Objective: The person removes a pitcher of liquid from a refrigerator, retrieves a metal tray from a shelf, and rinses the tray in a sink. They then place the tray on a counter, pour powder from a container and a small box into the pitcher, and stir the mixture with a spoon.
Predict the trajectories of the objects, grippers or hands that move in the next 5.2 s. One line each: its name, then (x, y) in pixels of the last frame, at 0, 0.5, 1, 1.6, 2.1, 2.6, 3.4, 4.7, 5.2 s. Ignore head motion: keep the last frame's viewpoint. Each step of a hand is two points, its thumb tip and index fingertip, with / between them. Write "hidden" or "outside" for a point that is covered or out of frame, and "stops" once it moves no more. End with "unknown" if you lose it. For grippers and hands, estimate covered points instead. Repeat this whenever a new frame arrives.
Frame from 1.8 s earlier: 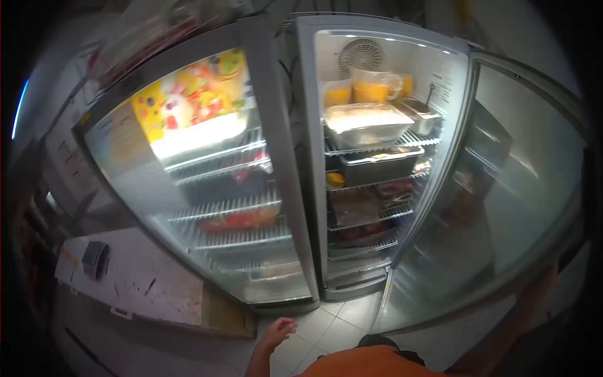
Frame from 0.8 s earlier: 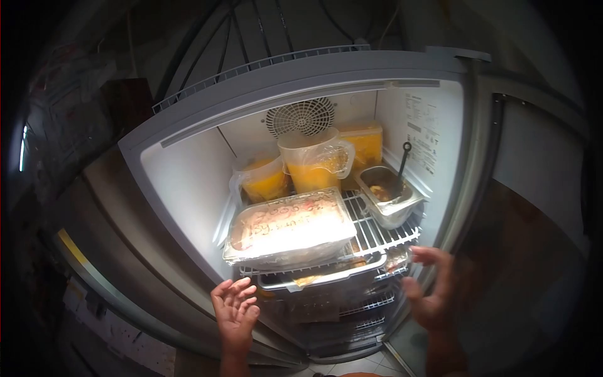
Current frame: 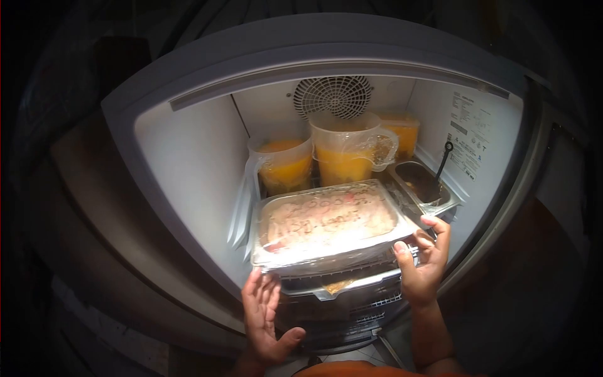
plastic-covered steel pan of meat: (330, 224) (348, 220) (352, 215) (350, 214) (354, 209) (354, 209) (354, 209) hidden hidden
clear plastic pitcher of yellow liquid: (284, 162) (284, 162) (289, 164) (273, 162) (324, 319) outside hidden hidden hidden
clear plastic wrap: hidden hidden (283, 146) (274, 115) (315, 297) outside hidden hidden hidden
left hand: (305, 330)/(254, 271) (272, 234)/(232, 199) (283, 159)/(270, 166) (247, 127)/(231, 138) outside/(202, 336) outside unknown
right hand: (396, 250)/(419, 223) (326, 277)/(337, 220) (329, 274)/(328, 242) (334, 275)/(334, 245) (384, 297)/(393, 273) unknown

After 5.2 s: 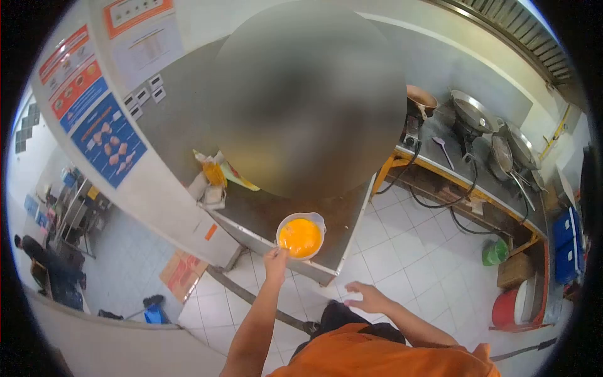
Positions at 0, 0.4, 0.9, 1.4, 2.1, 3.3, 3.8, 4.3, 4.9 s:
clear plastic pitcher of yellow liquid: (301, 237) (284, 193) (245, 204) hidden hidden hidden hidden hidden hidden
metal tray with wire mesh insert: hidden hidden hidden hidden hidden hidden (110, 59) (118, 38) (128, 30)
clear plastic wrap: (301, 236) (295, 203) hidden hidden hidden hidden hidden hidden hidden
left hand: (286, 250)/(287, 255) (281, 212)/(281, 217) (163, 287)/(168, 291) (103, 274)/(105, 276) (85, 245)/(86, 250) unknown
right hand: (346, 304)/(347, 288) (276, 279)/(275, 270) (185, 273)/(187, 267) (123, 269)/(127, 266) (89, 209)/(92, 207) unknown

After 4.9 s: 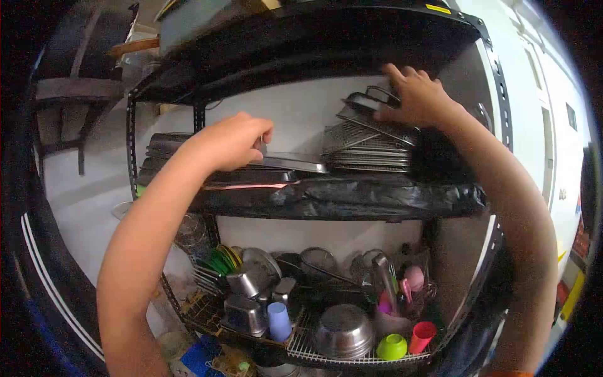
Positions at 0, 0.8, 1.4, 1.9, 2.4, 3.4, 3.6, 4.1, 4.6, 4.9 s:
metal tray with wire mesh insert: (384, 97) (380, 94) (403, 86) (397, 83) (503, 240) hidden hidden hidden hidden hidden
left hand: (259, 155)/(261, 139) (279, 114)/(276, 99) (352, 118)/(366, 102) (359, 136)/(369, 110) (379, 154)/(367, 103) unknown
right hand: (382, 116)/(389, 68) (380, 89)/(369, 64) (426, 71)/(422, 61) (386, 58)/(380, 48) (438, 13)/(438, 10) unknown

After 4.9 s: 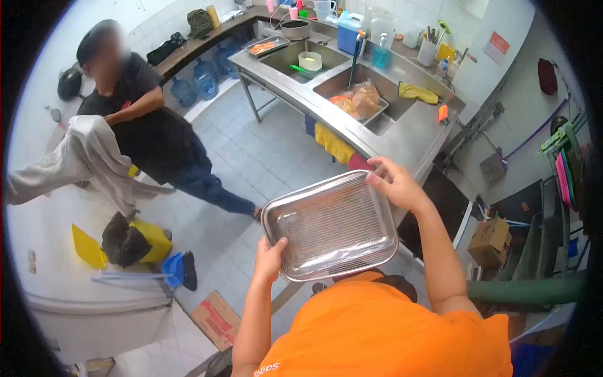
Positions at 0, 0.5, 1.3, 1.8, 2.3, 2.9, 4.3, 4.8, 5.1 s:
metal tray with wire mesh insert: (330, 226) (260, 126) (264, 58) (273, 50) (282, 50) (295, 45) (306, 63) stops
dark green faucet hose: (354, 68) (354, 68) (354, 68) (354, 68) (356, 68) (357, 37) (337, 47) (342, 51) (358, 66)
left hand: (286, 240)/(285, 230) (239, 145)/(234, 142) (242, 62)/(241, 63) (253, 49)/(252, 49) (261, 48)/(260, 49) (278, 44)/(275, 36) (301, 60)/(307, 55) (298, 58)/(308, 52) (292, 58)/(303, 47)
right hand: (368, 179)/(372, 165) (360, 105)/(357, 108) (356, 31)/(363, 35) (371, 79)/(368, 86) (361, 89)/(356, 88) (380, 56)/(384, 58) (310, 56)/(313, 54) (323, 68)/(324, 69) (358, 87)/(364, 90)

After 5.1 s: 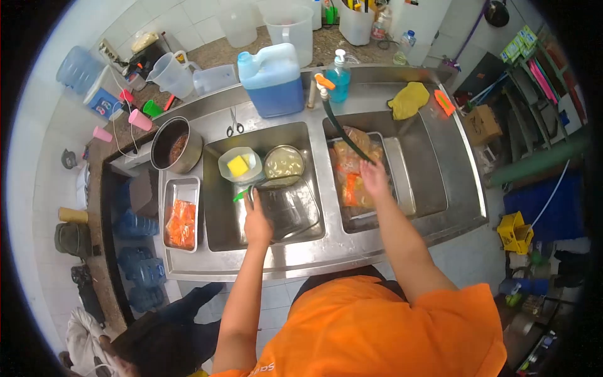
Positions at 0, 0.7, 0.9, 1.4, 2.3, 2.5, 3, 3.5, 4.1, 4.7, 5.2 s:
metal tray with wire mesh insert: (285, 209) (272, 208) (268, 248) (271, 269) outside outside outside outside hidden hidden outside
left hand: (262, 221)/(254, 190) (244, 217)/(247, 195) (262, 261)/(275, 243) (248, 296)/(223, 275) outside outside outside outside unknown
right hand: (368, 164)/(372, 158) (379, 186)/(377, 182) (392, 190)/(389, 187) (431, 172)/(418, 168) outside outside outside outside unknown

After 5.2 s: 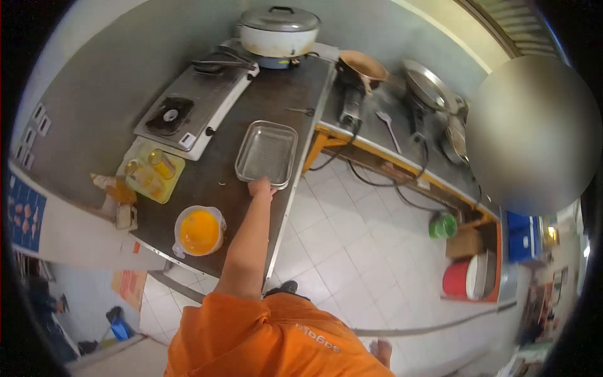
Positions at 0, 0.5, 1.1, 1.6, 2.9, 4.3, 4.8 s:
clear plastic pitcher of yellow liquid: (200, 231) (200, 231) (200, 231) (210, 233) (217, 230) stops
metal tray with wire mesh insert: (267, 155) (257, 143) stops
clear plastic wrap: (199, 230) (199, 230) (199, 230) (208, 230) hidden (199, 175) (199, 175)
left hand: (264, 173)/(260, 180) (291, 241)/(292, 246) (171, 258)/(164, 257) (199, 254)/(204, 257) (254, 336)/(253, 343) (362, 304)/(364, 303) (358, 314)/(359, 315)
right hand: (379, 337)/(378, 335) (403, 263)/(401, 263) (229, 224)/(225, 220) (220, 199)/(222, 201) (149, 174)/(142, 166) (127, 178)/(124, 166) (126, 173)/(117, 159)

